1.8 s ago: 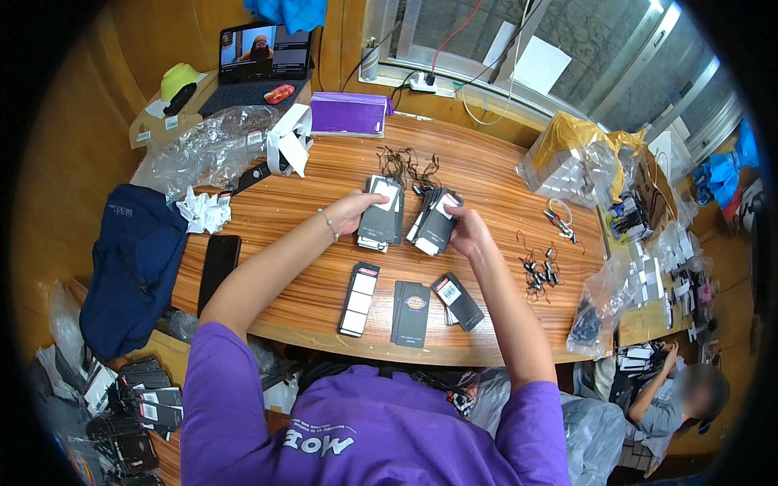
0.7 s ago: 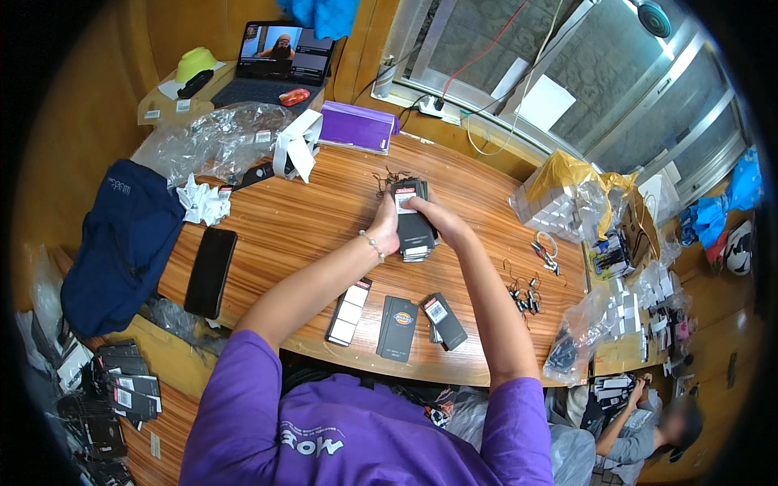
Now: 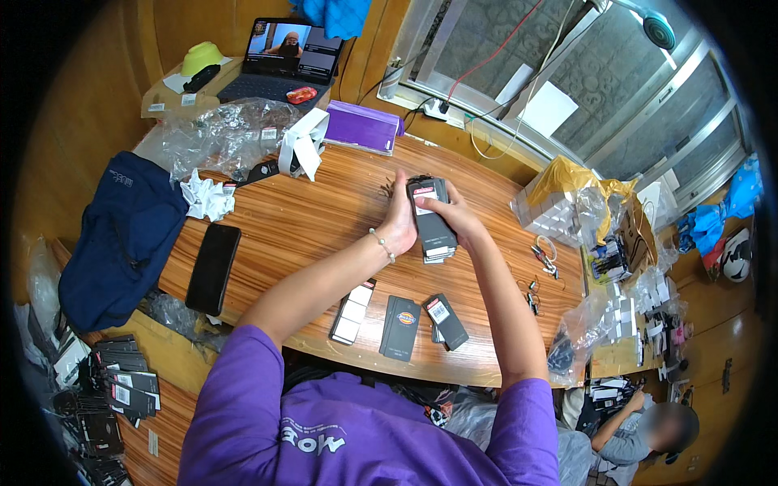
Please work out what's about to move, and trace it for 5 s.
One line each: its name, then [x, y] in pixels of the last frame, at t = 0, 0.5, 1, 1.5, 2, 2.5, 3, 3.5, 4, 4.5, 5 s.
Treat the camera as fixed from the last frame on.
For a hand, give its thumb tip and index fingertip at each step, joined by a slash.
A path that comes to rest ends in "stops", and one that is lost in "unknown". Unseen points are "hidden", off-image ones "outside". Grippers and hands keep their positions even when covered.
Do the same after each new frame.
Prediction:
bundle of dark hang tags with black strings: [432, 219] [428, 208] [413, 231] [416, 234] [417, 229] [419, 229] [421, 230] stops
left hand: [397, 170]/[437, 182] [410, 164]/[424, 172] [379, 182]/[370, 171] [429, 214]/[428, 196] [424, 214]/[426, 195] [428, 209]/[431, 207] [414, 259]/[431, 210] [414, 256]/[434, 217] [418, 253]/[434, 211] [423, 256]/[433, 202] [421, 259]/[433, 212]
right hand: [421, 198]/[428, 181] [425, 230]/[432, 169] [419, 256]/[428, 195] [415, 259]/[427, 201] [412, 255]/[434, 207] [412, 254]/[437, 219] [415, 255]/[436, 221] [425, 264]/[439, 221] [429, 262]/[470, 226] [432, 258]/[464, 223] [424, 257]/[446, 207]

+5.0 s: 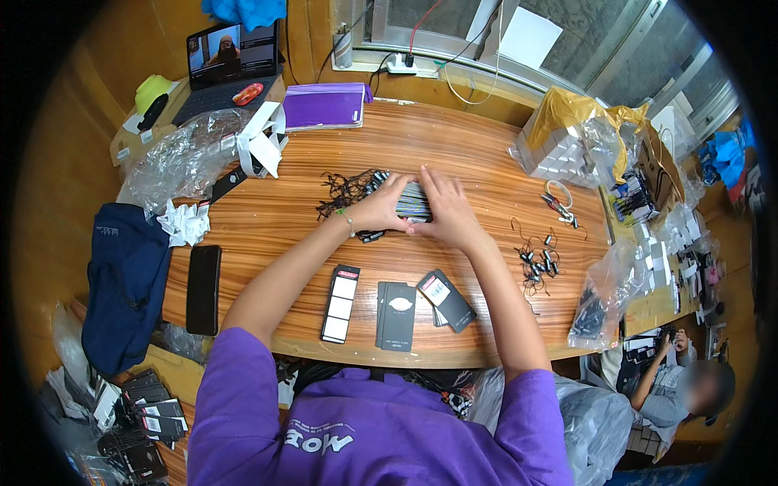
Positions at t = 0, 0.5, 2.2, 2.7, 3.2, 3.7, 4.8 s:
bundle of dark hang tags with black strings: [412, 203] [406, 206] [398, 206] [400, 203] [401, 204] [439, 179] [503, 129]
left hand: [413, 233]/[416, 178] [404, 233]/[411, 185] [389, 230]/[383, 229] [423, 220]/[407, 175] [395, 182]/[382, 153] [432, 194]/[416, 137] [402, 178]/[404, 153]
right hand: [415, 231]/[429, 170] [415, 234]/[419, 187] [404, 236]/[411, 180] [407, 231]/[413, 179] [401, 228]/[409, 182] [466, 189]/[428, 145] [528, 141]/[485, 82]

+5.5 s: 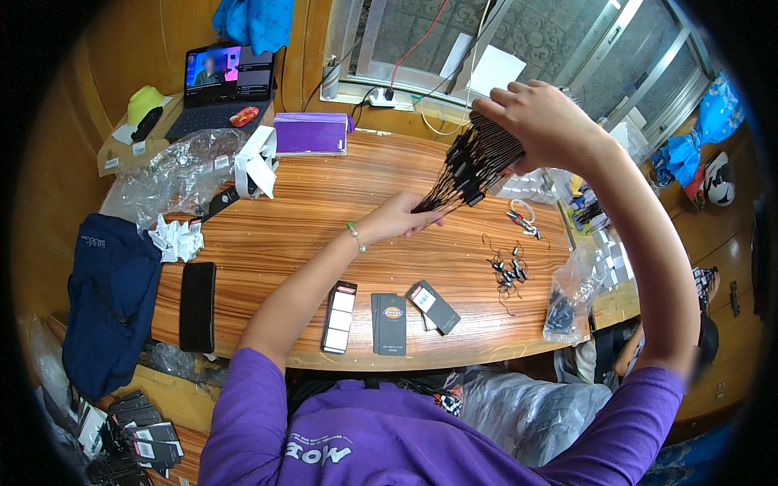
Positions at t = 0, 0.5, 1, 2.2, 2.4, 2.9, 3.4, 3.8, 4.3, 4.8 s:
bundle of dark hang tags with black strings: [487, 149] [489, 139] [482, 130] [435, 122] [421, 148] [332, 213] [319, 198] stops
left hand: [441, 215]/[437, 225] [404, 204]/[415, 209] [433, 309]/[443, 303] [349, 111]/[379, 106] [346, 100]/[368, 108] [321, 126]/[324, 142] [318, 124]/[322, 137] [318, 125]/[321, 138] [339, 130]/[337, 144] [342, 131]/[339, 140]
right hand: [516, 164]/[486, 109] [521, 155]/[480, 93] [515, 150]/[478, 92] [458, 161]/[444, 96] [421, 182]/[429, 124] [315, 199]/[325, 189] [299, 177]/[316, 173] [300, 177]/[324, 175] [304, 174]/[333, 176] [307, 172]/[335, 169]

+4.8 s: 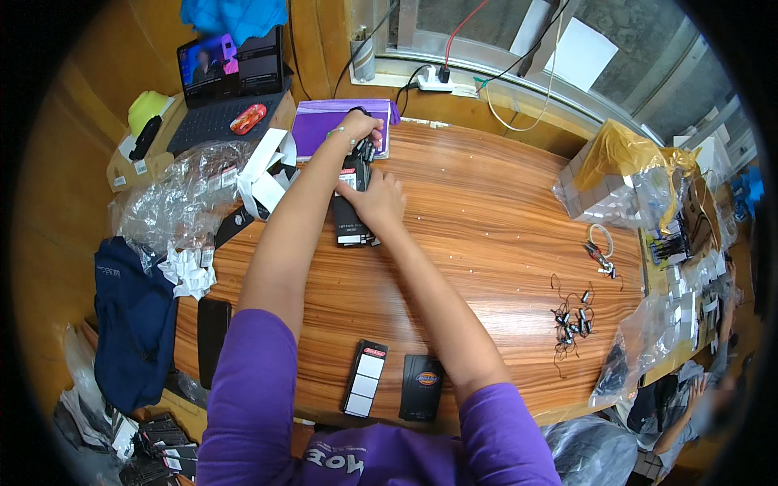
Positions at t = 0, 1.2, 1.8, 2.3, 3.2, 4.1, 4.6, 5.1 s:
bundle of dark hang tags with black strings: [353, 209] [366, 199] stops
small barcode tag with red stripe: [464, 362] [464, 362] [464, 362] [464, 362] [464, 362] [462, 362] [483, 350] [519, 319]
left hand: [385, 121]/[381, 132] [358, 189]/[352, 173] [355, 189]/[362, 182] [303, 260]/[295, 230] [328, 293]/[324, 269] [334, 296]/[327, 271] [362, 321]/[359, 298] [470, 364]/[456, 339]
right hand: [334, 184]/[374, 175] [345, 169]/[364, 165] [370, 159]/[355, 177] [463, 257]/[461, 232] [523, 288]/[520, 284] [471, 365]/[462, 344] [485, 348]/[491, 331] [522, 318]/[533, 307]

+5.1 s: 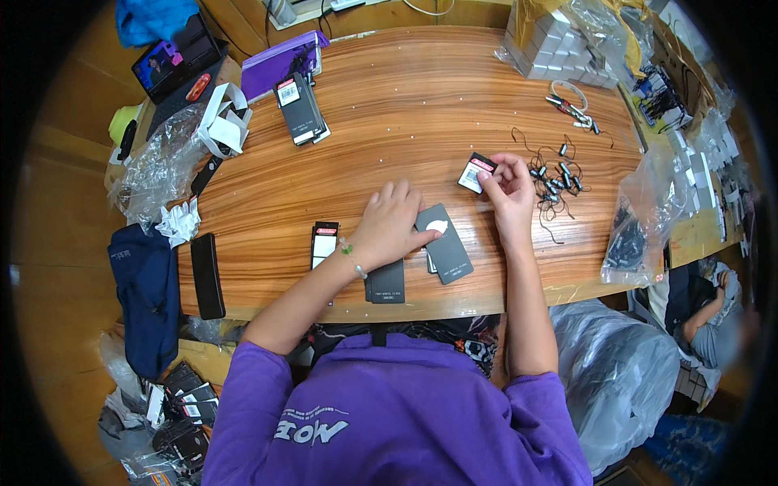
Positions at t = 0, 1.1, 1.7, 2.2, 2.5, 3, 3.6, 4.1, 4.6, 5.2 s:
small barcode tag with red stripe: [475, 174] [440, 253] stops
single dark gray logo tag: [444, 244] [383, 265] [383, 265] [383, 265] [383, 265] [383, 265] [383, 265] hidden hidden hidden
stack of dark gray logo tags: hidden hidden hidden hidden hidden hidden [192, 147] [219, 209] [380, 265] [382, 264]
white paper wrapper strip: [227, 124] [227, 124] [227, 124] [233, 98] [237, 97] [244, 97] [228, 153] [275, 211] [304, 167] [312, 175]
white paper band loop: [209, 130] [209, 130] [209, 130] [222, 124] [220, 123] [222, 121] [220, 170] [189, 221] [193, 210] [193, 210]
left hand: [437, 235]/[416, 210] [284, 236]/[273, 211] [247, 107]/[249, 101] [251, 117]/[247, 114] [250, 119]/[241, 113] [262, 121]/[243, 107] [214, 139]/[200, 132] [234, 198]/[216, 187] [405, 236]/[385, 215] [399, 217]/[387, 202]
right hand: [480, 172]/[490, 159] [471, 253]/[472, 240] [480, 260]/[480, 255] [501, 254]/[500, 243] [499, 254]/[497, 246] [498, 256]/[497, 249] [469, 240]/[467, 231] [291, 209]/[293, 206] [310, 141]/[314, 142] [320, 147]/[323, 148]

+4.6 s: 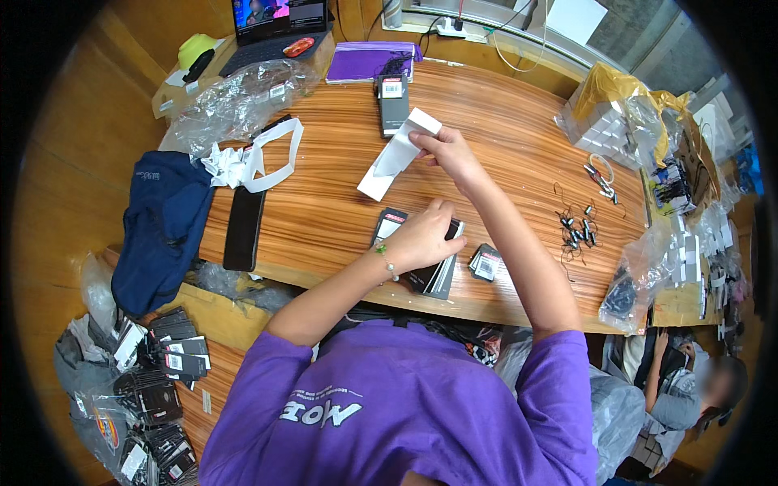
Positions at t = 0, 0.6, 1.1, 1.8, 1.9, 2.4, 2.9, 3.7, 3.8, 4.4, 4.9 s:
white paper wrapper strip: [397, 156] [399, 166] [402, 149] [334, 153] [336, 154] [332, 126] [341, 163] hidden hidden hidden [430, 159]
white paper band loop: [274, 154] [274, 154] [274, 154] [312, 208] [333, 192] [304, 130] [339, 165] hidden hidden hidden [425, 160]
left hand: [464, 241]/[447, 220] [459, 225]/[446, 211] [339, 170]/[319, 124] [330, 151]/[320, 131] [348, 152]/[328, 118] [332, 121]/[326, 106] [321, 138]/[361, 130] [294, 219]/[325, 145] [283, 228]/[313, 147] [455, 333]/[480, 316] [419, 111]/[425, 92]
right hand: [409, 137]/[407, 138] [413, 145]/[410, 147] [421, 133]/[417, 136] [339, 166]/[334, 164] [343, 158]/[340, 151] [350, 182]/[346, 128] [337, 166]/[359, 159] [343, 336]/[305, 292] [338, 336]/[297, 291] [457, 223]/[413, 153] [499, 146]/[481, 107]

